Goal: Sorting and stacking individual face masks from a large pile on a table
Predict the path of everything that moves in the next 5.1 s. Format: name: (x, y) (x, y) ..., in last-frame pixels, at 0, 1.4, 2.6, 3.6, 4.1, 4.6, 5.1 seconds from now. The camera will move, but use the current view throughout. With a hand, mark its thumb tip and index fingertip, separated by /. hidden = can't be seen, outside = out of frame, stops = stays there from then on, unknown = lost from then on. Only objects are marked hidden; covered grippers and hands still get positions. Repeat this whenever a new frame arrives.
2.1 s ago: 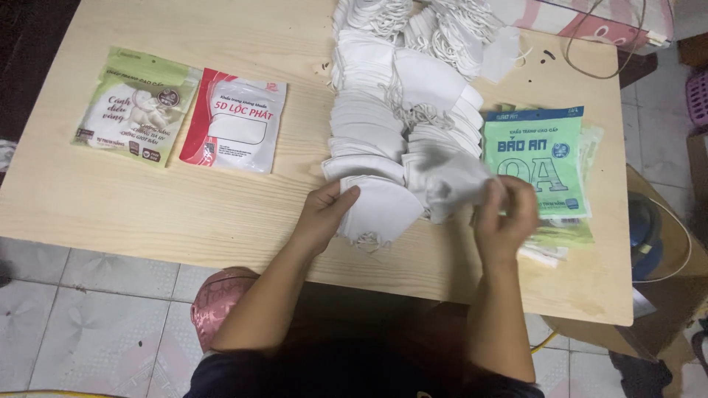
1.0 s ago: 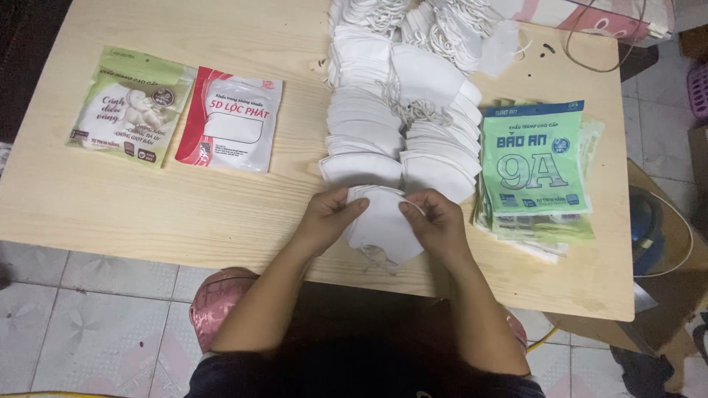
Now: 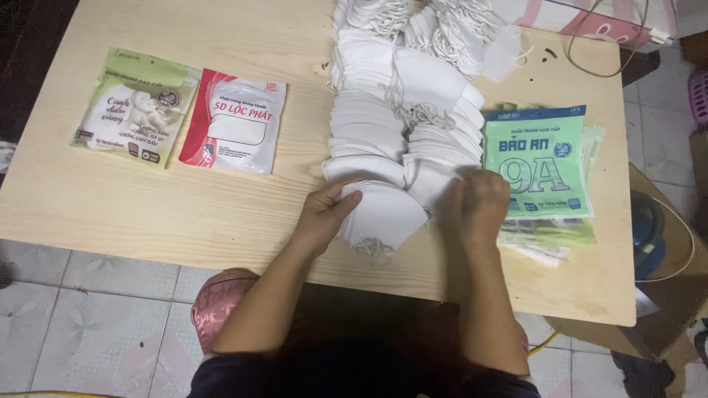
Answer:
stack of white face masks: (381, 214) (317, 180) (373, 208) (374, 210) (377, 211) (380, 209) (380, 200)
white folded face mask: hidden (443, 179) (441, 185) (380, 211) (381, 212) (385, 210) (384, 201)
white folded face mask: hidden hidden hidden (443, 175) (443, 175) (438, 183) (462, 175)
left hand: (359, 194)/(363, 179) (276, 164)/(276, 153) (350, 185)/(353, 177) (354, 185)/(356, 176) (364, 194)/(347, 155) (364, 196)/(371, 191) (360, 184)/(368, 176)
right hand: (455, 178)/(457, 176) (396, 193)/(399, 183) (458, 181)/(462, 172) (403, 193)/(403, 187) (404, 192)/(404, 186) (442, 183)/(455, 166) (478, 177)/(491, 169)

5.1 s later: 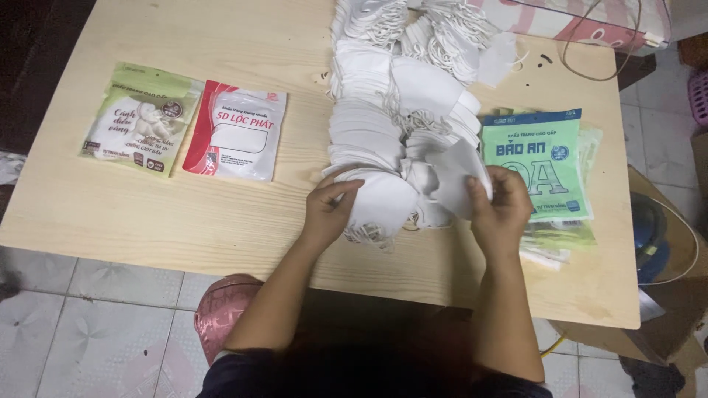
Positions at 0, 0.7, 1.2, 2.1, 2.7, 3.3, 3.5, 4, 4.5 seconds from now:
white folded face mask: (457, 178) (376, 214) (380, 206) (380, 203) hidden hidden hidden hidden hidden
white folded face mask: hidden (441, 180) (431, 185) (430, 190) (403, 203) (374, 204) stops
left hand: (356, 188)/(364, 180) (358, 188)/(365, 182) (351, 185)/(357, 182) (352, 183)/(356, 185) (350, 180)/(356, 183) (348, 176)/(361, 182) (347, 179)/(359, 184) (349, 178)/(357, 178) (339, 182)/(353, 175)
right hand: (473, 179)/(485, 171) (385, 193)/(387, 187) (435, 186)/(447, 168) (435, 182)/(436, 173) (422, 188)/(428, 178) (391, 176)/(389, 170) (391, 176)/(388, 172) (388, 177)/(385, 172) (398, 194)/(390, 186)

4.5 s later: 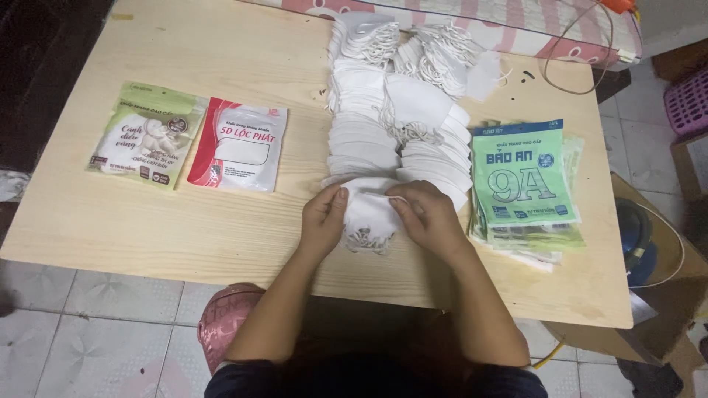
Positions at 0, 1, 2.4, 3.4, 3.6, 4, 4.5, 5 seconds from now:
stack of white face masks: (368, 210) (372, 214) (368, 213) (377, 225) (373, 222) (363, 210) (366, 212) (379, 224)
white folded face mask: hidden (435, 184) (432, 191) (383, 227) (377, 223) (366, 212) (370, 214) hidden
white folded face mask: hidden hidden hidden (431, 185) (431, 185) (426, 192) (433, 193) (393, 225)
left hand: (338, 190)/(351, 183) (343, 202)/(354, 194) (342, 194)/(349, 186) (352, 199)/(365, 193) (351, 198)/(364, 192) (328, 188)/(339, 181) (334, 191)/(346, 184) (347, 199)/(361, 195)
right hand: (394, 199)/(387, 192) (387, 209)/(392, 182) (457, 187)/(457, 183) (400, 211)/(400, 206) (403, 202)/(397, 201) (433, 200)/(444, 181) (464, 184)/(466, 186) (406, 217)/(414, 214)

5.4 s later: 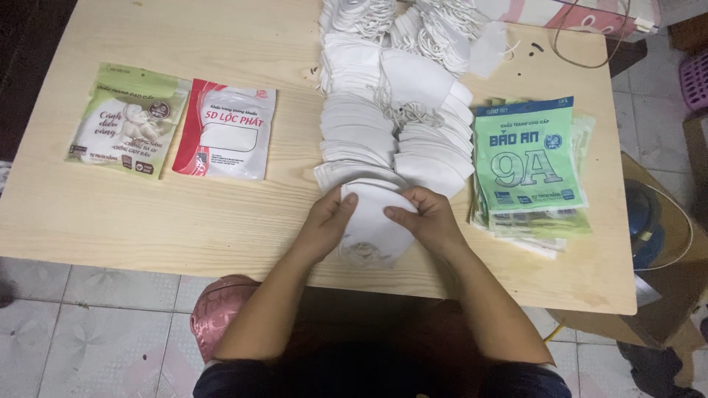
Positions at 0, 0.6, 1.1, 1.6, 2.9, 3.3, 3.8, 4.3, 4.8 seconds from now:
stack of white face masks: (375, 217) (287, 172) (322, 183) (366, 206) (312, 180) (332, 187) (365, 204) (366, 204) (313, 177)
white folded face mask: (379, 219) (289, 172) (325, 184) hidden hidden hidden hidden hidden hidden
white folded face mask: hidden (366, 195) (419, 177) (380, 207) (317, 181) (335, 188) hidden hidden hidden
white folded face mask: hidden hidden hidden hidden (376, 198) (434, 167) (380, 205) (370, 205) (317, 178)
left hand: (351, 194)/(364, 193) (246, 161)/(258, 152) (284, 169)/(294, 158) (328, 183)/(341, 172) (274, 165)/(282, 153) (295, 170)/(304, 162) (326, 181)/(339, 172) (338, 187)/(345, 175) (278, 163)/(284, 155)
right hand: (386, 210)/(394, 206) (380, 207)/(394, 173) (455, 170)/(459, 168) (414, 187)/(417, 186) (385, 190)/(400, 195) (464, 170)/(467, 170) (404, 195)/(406, 197) (396, 198)/(398, 200) (388, 201)/(404, 179)

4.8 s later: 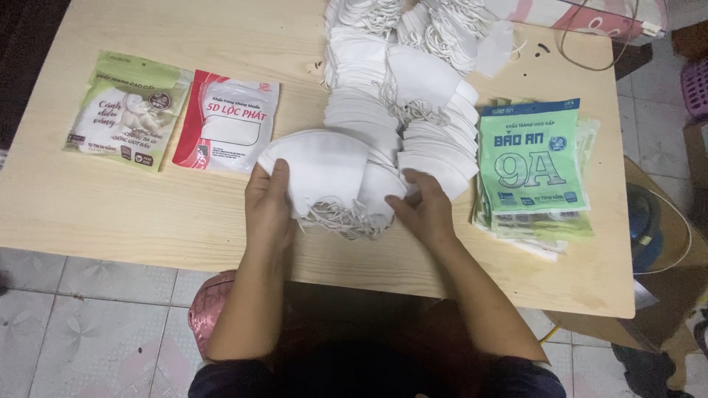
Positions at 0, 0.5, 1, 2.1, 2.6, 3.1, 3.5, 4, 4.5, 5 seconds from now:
stack of white face masks: (316, 172) (322, 175) (349, 192) (312, 171) (309, 171) (327, 179) (357, 191) (366, 196) (321, 168) (307, 161)
white folded face mask: (321, 174) (326, 177) (352, 193) hidden hidden hidden hidden hidden hidden hidden
white folded face mask: (379, 192) (390, 186) (419, 191) (317, 172) (314, 172) (331, 180) hidden hidden hidden hidden
white folded face mask: hidden hidden hidden (386, 185) (382, 187) (420, 161) (396, 183) (373, 198) (324, 169) (311, 162)
left hand: (282, 157)/(287, 149) (289, 161)/(294, 151) (323, 174)/(331, 163) (277, 156)/(284, 149) (272, 156)/(278, 145) (293, 159)/(299, 151) (325, 173)/(335, 165) (331, 173)/(342, 164) (287, 158)/(291, 149) (271, 154)/(276, 141)
right hand: (391, 199)/(407, 177) (414, 179)/(418, 177) (450, 178)/(454, 176) (395, 195)/(403, 182) (390, 198)/(409, 157) (426, 174)/(432, 176) (408, 193)/(416, 177) (384, 202)/(393, 196) (389, 193)/(405, 175) (383, 198)/(398, 172)

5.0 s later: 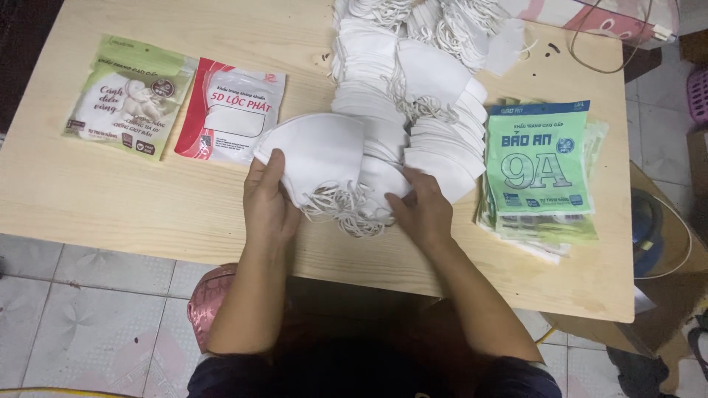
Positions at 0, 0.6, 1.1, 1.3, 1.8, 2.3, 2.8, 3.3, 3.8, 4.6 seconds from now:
stack of white face masks: (313, 157) (349, 180) (375, 198) (375, 199) (372, 197) (303, 154) (313, 160) (356, 184) (373, 198) (374, 200)
white folded face mask: (317, 158) (352, 181) hidden hidden hidden hidden hidden hidden hidden hidden
white folded face mask: (381, 188) (447, 163) (384, 198) (383, 199) (378, 197) (307, 154) (318, 160) (359, 184) hidden hidden
white folded face mask: hidden hidden hidden hidden hidden (375, 186) (380, 192) (446, 169) (383, 199) (382, 200)
left hand: (278, 148)/(282, 135) (318, 159)/(323, 150) (346, 176)/(352, 163) (350, 177)/(357, 165) (342, 172)/(350, 163) (260, 142)/(267, 133) (274, 147)/(278, 135) (321, 164)/(325, 154) (341, 170)/(348, 162) (334, 161)/(342, 150)
right hand: (388, 197)/(404, 171) (482, 171)/(483, 170) (420, 196)/(422, 198) (416, 199)/(418, 199) (418, 196)/(417, 200) (390, 202)/(408, 173) (407, 184)/(411, 180) (489, 168)/(489, 168) (428, 188)/(426, 187) (423, 187)/(424, 189)

